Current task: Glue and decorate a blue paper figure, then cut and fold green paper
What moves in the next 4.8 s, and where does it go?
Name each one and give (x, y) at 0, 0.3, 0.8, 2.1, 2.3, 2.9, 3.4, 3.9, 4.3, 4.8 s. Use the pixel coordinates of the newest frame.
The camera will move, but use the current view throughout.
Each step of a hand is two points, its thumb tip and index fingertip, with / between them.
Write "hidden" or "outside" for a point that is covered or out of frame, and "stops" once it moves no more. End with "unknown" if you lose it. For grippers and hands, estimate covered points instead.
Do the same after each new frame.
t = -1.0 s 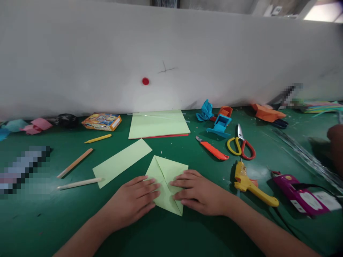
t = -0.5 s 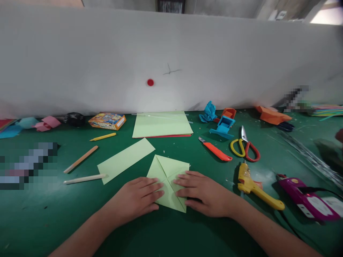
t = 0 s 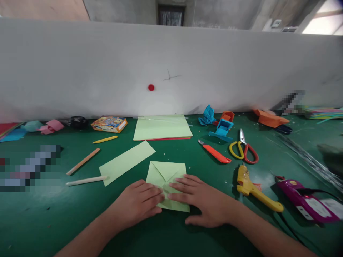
folded light green paper square: (167, 186) (165, 182) (165, 178) (169, 177) (169, 175) stops
left hand: (162, 207)/(165, 198) (161, 203)/(162, 199) (156, 196)/(161, 195) (152, 186)/(160, 181) (159, 201)/(169, 192) (159, 202)/(171, 187) stops
right hand: (186, 226)/(168, 197) (184, 209)/(171, 200) (188, 193)/(179, 195) (184, 189)/(179, 179) (184, 188)/(179, 178) (185, 187)/(178, 175) (185, 187)/(178, 175) (187, 190)/(178, 175) (187, 186)/(179, 175) (188, 184)/(179, 177)

